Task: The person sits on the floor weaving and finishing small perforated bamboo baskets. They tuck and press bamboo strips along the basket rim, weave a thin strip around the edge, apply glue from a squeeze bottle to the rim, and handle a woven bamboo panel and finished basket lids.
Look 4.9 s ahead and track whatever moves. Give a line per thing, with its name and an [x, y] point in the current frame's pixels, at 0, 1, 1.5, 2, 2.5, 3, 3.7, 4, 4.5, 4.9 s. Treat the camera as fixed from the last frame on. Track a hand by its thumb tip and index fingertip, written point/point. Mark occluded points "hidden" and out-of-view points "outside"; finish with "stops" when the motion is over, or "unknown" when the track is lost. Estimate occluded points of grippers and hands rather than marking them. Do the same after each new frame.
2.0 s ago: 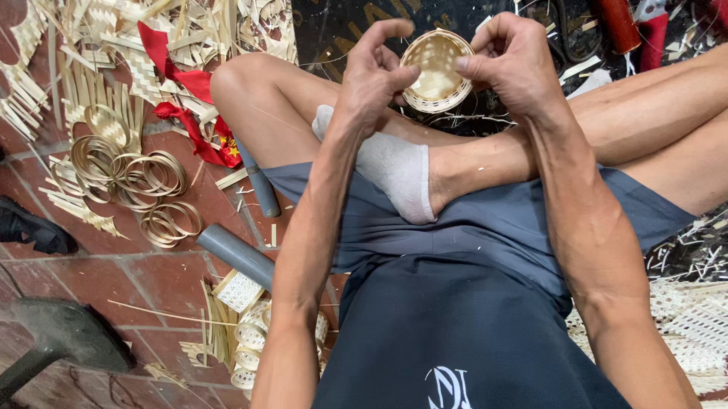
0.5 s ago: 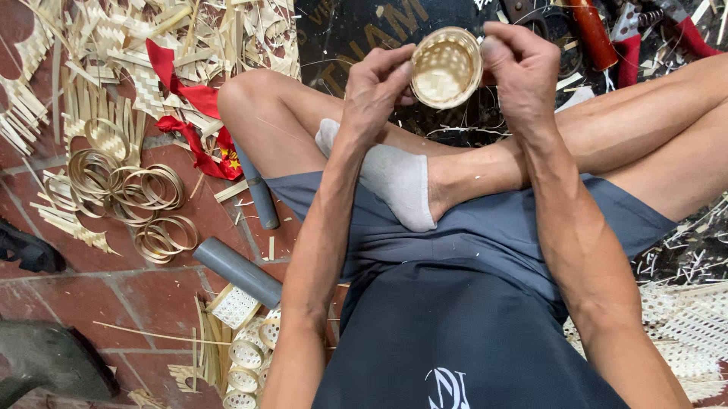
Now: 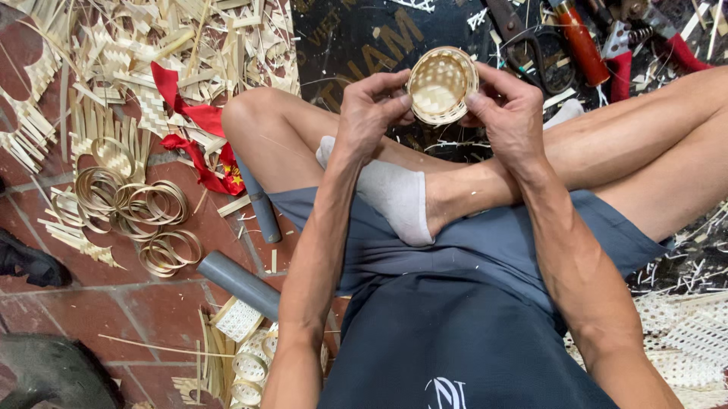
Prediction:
small perforated bamboo basket: [441, 85] [428, 90] [435, 86] [430, 72] [432, 85] [437, 89] [443, 98] [443, 99] [444, 103] [446, 114]
long thin bamboo strip: hidden hidden hidden [539, 10] [473, 48] [451, 48] [461, 59] [461, 59] [454, 64] [442, 79]
left hand: [413, 91]/[413, 66] [405, 89]/[404, 69] [399, 71]/[402, 57] [480, 97]/[504, 88] [411, 65]/[412, 49] [423, 52]/[427, 44] [421, 71]/[429, 58] [422, 73]/[430, 59] [429, 67]/[433, 65] [433, 80]/[431, 79]
right hand: [460, 87]/[461, 53] outside unknown

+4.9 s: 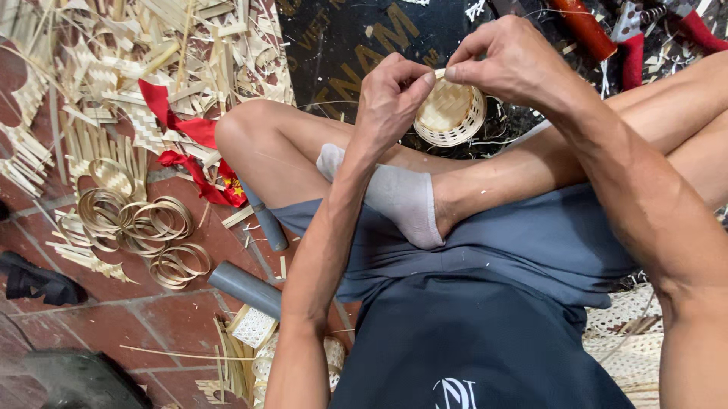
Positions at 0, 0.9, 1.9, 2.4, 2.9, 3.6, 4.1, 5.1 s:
small perforated bamboo basket: [448, 110] [452, 123] [450, 140] [452, 145] [451, 139] [449, 134] [448, 141] [450, 143]
long thin bamboo strip: [441, 73] [446, 85] [451, 105] [449, 107] [442, 117] [458, 143] [442, 133] [442, 124]
left hand: [432, 74]/[430, 72] [432, 83]/[433, 76] [440, 110]/[431, 113] [444, 115]/[439, 113] [433, 129]/[427, 126] [447, 159]/[443, 151] [441, 143]/[435, 141] [438, 140]/[434, 130]
right hand: [439, 70]/[443, 63] [431, 68]/[433, 69] [446, 103]/[446, 94] [435, 102]/[435, 99] [454, 102]/[455, 95] [479, 148]/[473, 131] [456, 131]/[461, 121] [464, 121]/[460, 114]

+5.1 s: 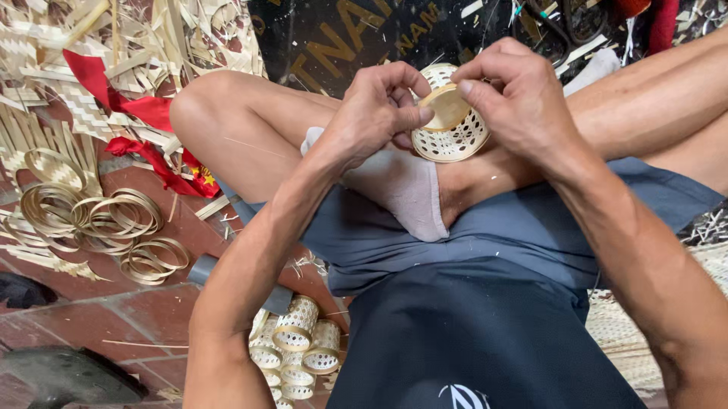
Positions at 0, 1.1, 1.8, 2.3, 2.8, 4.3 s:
small perforated bamboo basket: [449, 116] [449, 91] [453, 105] [465, 115] [466, 118] [460, 104]
long thin bamboo strip: [439, 92] [432, 85] [430, 105] [443, 95] [448, 94] [491, 58]
left hand: [435, 111]/[430, 100] [438, 92]/[435, 80] [435, 109]/[436, 90] [438, 116]/[437, 98] [437, 111]/[440, 96] [440, 107]/[440, 104]
right hand: [465, 87]/[459, 79] [433, 63]/[433, 68] [426, 82]/[417, 82] [458, 80]/[463, 65] [464, 80]/[470, 75] [428, 79]/[431, 74]

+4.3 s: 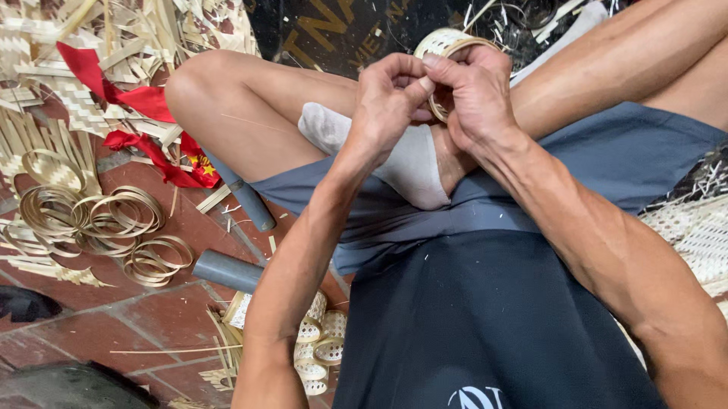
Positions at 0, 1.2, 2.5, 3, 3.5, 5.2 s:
small perforated bamboo basket: [450, 68] [450, 56] [445, 84] [443, 77] [446, 78] [435, 48]
long thin bamboo strip: [478, 17] [459, 9] [432, 57] [439, 42] [450, 35] outside
left hand: [431, 76]/[431, 74] [424, 77]/[423, 71] [421, 69]/[419, 71] [416, 53]/[415, 58] [444, 33]/[433, 38] [413, 16]/[416, 10]
right hand: [417, 40]/[420, 36] [412, 41]/[420, 51] [443, 42]/[444, 42] [442, 29]/[437, 28] [436, 24]/[434, 21] [448, 8]/[460, 16]

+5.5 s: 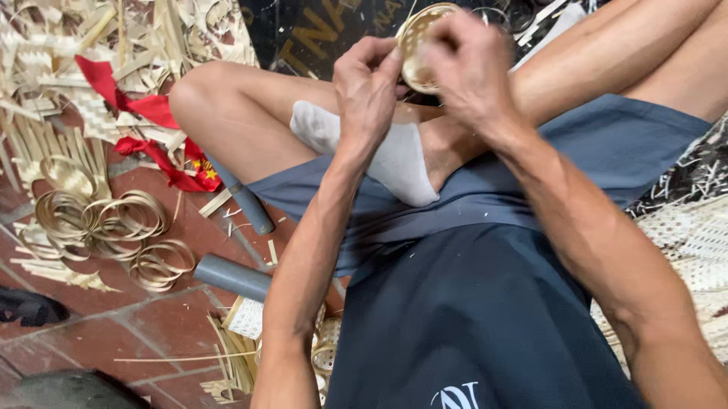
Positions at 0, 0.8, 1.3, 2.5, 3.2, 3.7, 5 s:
small perforated bamboo basket: [428, 49] [451, 71] [446, 68] [441, 104] [444, 92] [441, 90] [423, 78]
long thin bamboo strip: [409, 14] [463, 10] [456, 5] [424, 83] [430, 64] [424, 62] [412, 39]
left hand: [403, 41]/[407, 37] [425, 58]/[428, 57] [424, 56]/[428, 54] [418, 88]/[416, 90] [419, 75]/[417, 77] [416, 74]/[417, 69] [412, 43]/[412, 45]

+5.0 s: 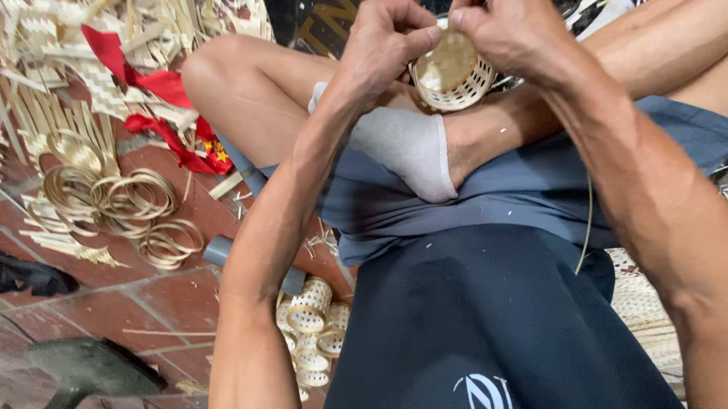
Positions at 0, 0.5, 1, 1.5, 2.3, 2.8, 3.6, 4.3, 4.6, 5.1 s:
small perforated bamboo basket: [452, 68] [448, 56] [452, 60] [465, 63] [459, 76] [457, 81] [481, 135] [420, 153] [431, 148] [432, 148]
long thin bamboo strip: [444, 24] [434, 15] [441, 16] [470, 9] outside [485, 17] [507, 30] [448, 81] [421, 102] [411, 103]
left hand: [442, 28]/[441, 30] [427, 20]/[431, 23] [436, 14]/[433, 25] [433, 37]/[441, 30] [428, 61]/[433, 56] [422, 76]/[424, 64] [419, 118]/[435, 99] [376, 137]/[384, 117] [392, 139]/[392, 123] [390, 142]/[395, 126]
right hand: outside/[427, 2] [391, 1]/[395, 7] [400, 8]/[409, 27] [433, 3]/[442, 9] [505, 16]/[508, 14] unknown

